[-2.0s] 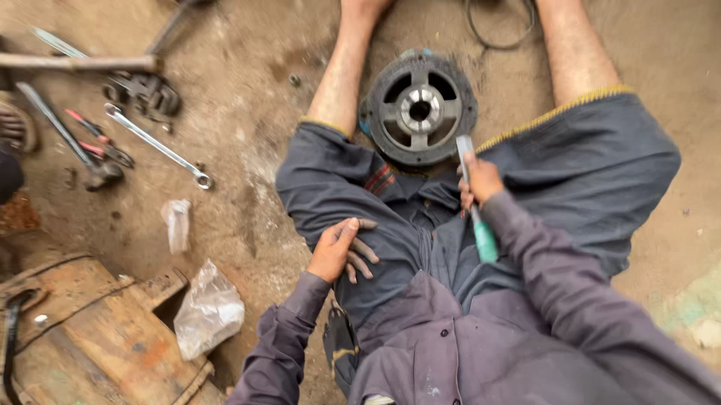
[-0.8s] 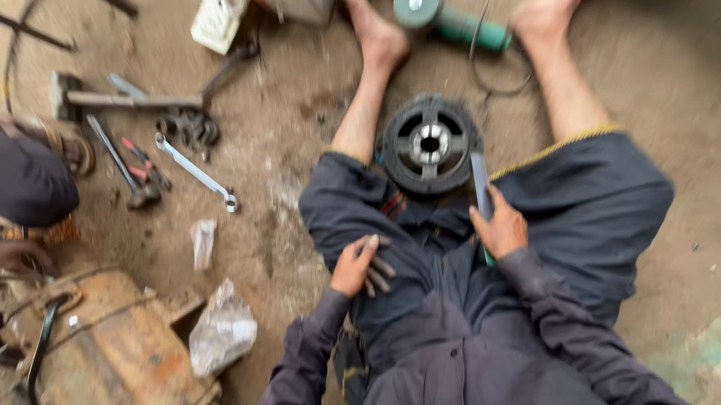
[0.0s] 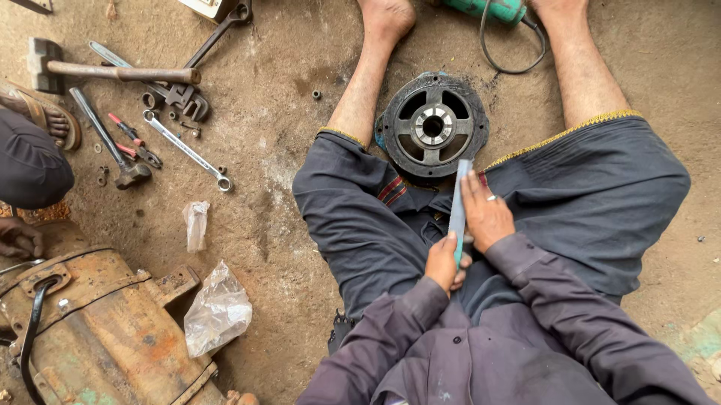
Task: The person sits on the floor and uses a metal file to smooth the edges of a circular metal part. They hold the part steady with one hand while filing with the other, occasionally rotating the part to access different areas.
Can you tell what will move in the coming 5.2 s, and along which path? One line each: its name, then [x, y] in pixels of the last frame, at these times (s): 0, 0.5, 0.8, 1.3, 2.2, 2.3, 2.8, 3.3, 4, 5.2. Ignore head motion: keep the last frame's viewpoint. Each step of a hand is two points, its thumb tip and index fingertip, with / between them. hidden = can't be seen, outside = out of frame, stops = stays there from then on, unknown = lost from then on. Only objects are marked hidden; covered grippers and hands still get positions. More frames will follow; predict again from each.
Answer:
metal file with green handle: [458, 214] [463, 209] [465, 213] [471, 177] [481, 199] [482, 181] [482, 157] [479, 197] [468, 132] [377, 81]
left hand: [450, 235]/[468, 240] [457, 222]/[473, 230] [461, 223]/[478, 233] [466, 205]/[482, 215] [480, 206]/[494, 217] [481, 201]/[496, 211] [483, 191]/[498, 202] [481, 193]/[493, 200] [464, 164]/[476, 167] [378, 111]/[379, 107]
right hand: [472, 218]/[465, 175] [481, 195]/[471, 160] [480, 192]/[469, 156] [486, 176]/[476, 137] [488, 169]/[475, 135] [490, 166]/[478, 132] [490, 150]/[476, 121] [484, 161]/[473, 128] [488, 102]/[493, 62] [593, 55]/[590, 52]

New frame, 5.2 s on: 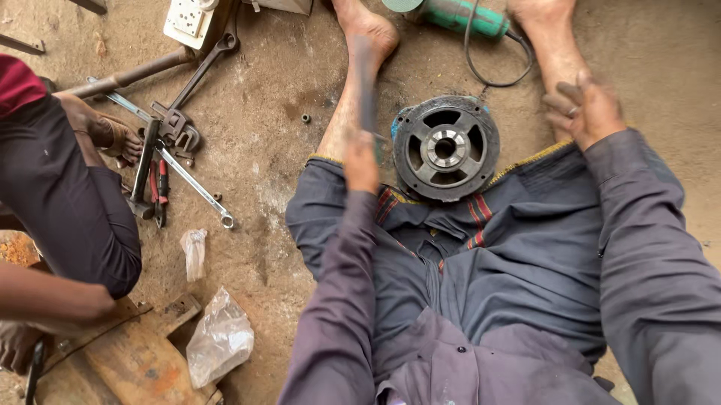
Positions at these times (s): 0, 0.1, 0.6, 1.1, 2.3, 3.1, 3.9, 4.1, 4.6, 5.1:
metal file with green handle: [366, 101] [326, 108] [464, 241] [457, 229] [473, 214] [479, 212] [480, 211] [481, 207] [484, 196] [481, 210]
left hand: [369, 131]/[371, 126] [339, 122]/[355, 124] [456, 252]/[466, 266] [448, 246]/[458, 260] [471, 223]/[481, 236] [379, 11]/outside [358, 8]/outside outside outside outside
right hand: [583, 64]/[581, 60] [597, 65]/[591, 66] [461, 228]/[476, 194] [451, 212]/[467, 186] [485, 195]/[485, 162] [487, 184]/[488, 150] [490, 161]/[492, 142] [490, 157]/[492, 137] [488, 149]/[490, 130] [490, 154]/[493, 136]

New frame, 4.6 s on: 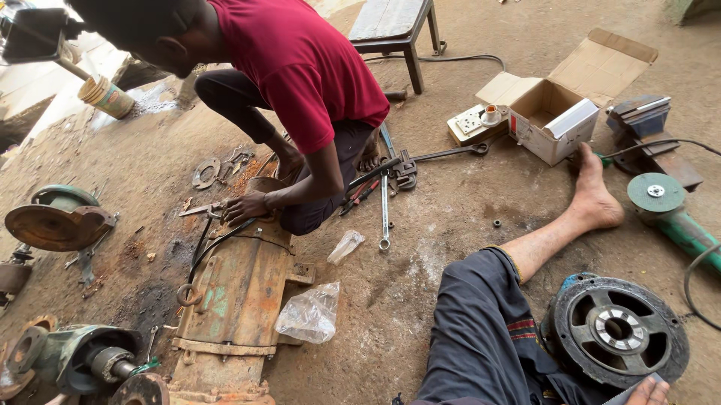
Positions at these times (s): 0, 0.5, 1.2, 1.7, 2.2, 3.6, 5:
metal file with green handle: [622, 398] outside [627, 394] [615, 403] outside [581, 404] outside
left hand: [626, 171]/[586, 111] [618, 154]/[588, 115] [623, 184]/[583, 112] [626, 187]/[582, 111] [605, 333]/[602, 330] outside outside
right hand: [646, 365]/[659, 351] [646, 371]/[660, 358] [642, 365]/[658, 346] [645, 372]/[664, 349] [612, 404]/[635, 377] outside/[626, 379] outside/[628, 376]

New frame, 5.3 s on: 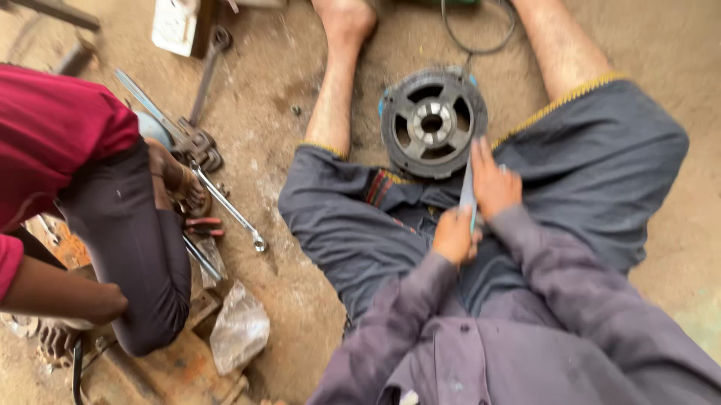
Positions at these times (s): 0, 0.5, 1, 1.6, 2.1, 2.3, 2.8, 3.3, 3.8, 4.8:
metal file with green handle: [469, 191] [473, 164] [472, 193] [478, 174] [479, 190] [471, 199] [476, 181] [482, 188] [480, 164] [481, 145]
left hand: [468, 197]/[481, 211] [472, 192]/[483, 206] [472, 197]/[484, 209] [475, 189]/[488, 202] [479, 209]/[490, 220] [469, 219]/[482, 232] [473, 208]/[488, 220] [481, 195]/[495, 207] [480, 188]/[493, 199] [485, 165]/[497, 182]
right hand: [482, 163]/[478, 130] [486, 158]/[482, 123] [487, 161]/[479, 130] [488, 148]/[479, 117] [482, 177]/[493, 144] [463, 192]/[478, 165] [487, 178]/[481, 150] [494, 165]/[482, 136] [491, 157]/[483, 127] [496, 138]/[487, 109]

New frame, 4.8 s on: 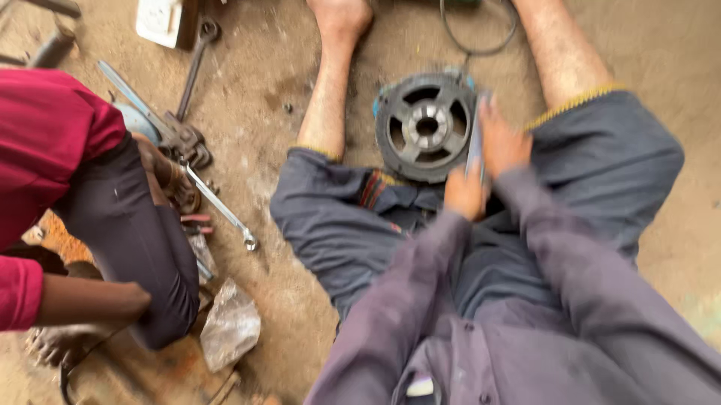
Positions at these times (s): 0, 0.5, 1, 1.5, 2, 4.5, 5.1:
metal file with green handle: [477, 146] [475, 184] [473, 195] [476, 179] [485, 144] hidden [459, 204]
left hand: [480, 167]/[491, 184] [475, 205]/[489, 217] [473, 210]/[485, 223] [475, 204]/[487, 217] [487, 173]/[496, 189] [471, 160]/[462, 149] [454, 223]/[467, 238]
right hand: [491, 139]/[483, 110] [485, 175]/[477, 144] [478, 173]/[479, 142] [475, 159]/[483, 129] [495, 128]/[495, 97] [351, 193]/[318, 176] [449, 195]/[464, 162]

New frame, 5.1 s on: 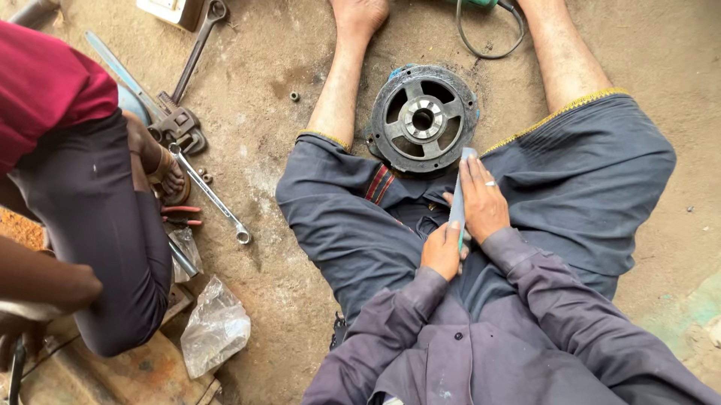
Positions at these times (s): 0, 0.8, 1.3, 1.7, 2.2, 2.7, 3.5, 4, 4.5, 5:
metal file with green handle: [460, 204] [462, 185] [465, 180] [454, 202] [456, 178] [457, 186] [452, 191] [441, 207] [442, 205] [446, 198]
left hand: [455, 222]/[466, 237] [459, 204]/[474, 221] [462, 204]/[477, 221] [453, 214]/[466, 228] [452, 198]/[466, 212] [457, 204]/[470, 219] [448, 211]/[459, 223] [440, 214]/[450, 231] [436, 226]/[447, 242] [441, 208]/[452, 222]
right hand: [451, 194]/[467, 161] [477, 169]/[470, 139] [480, 170]/[470, 138] [470, 176]/[461, 144] [468, 166]/[461, 136] [471, 169]/[462, 139] [467, 174]/[462, 143] [456, 181]/[458, 151] [449, 188]/[455, 161] [450, 172]/[456, 145]

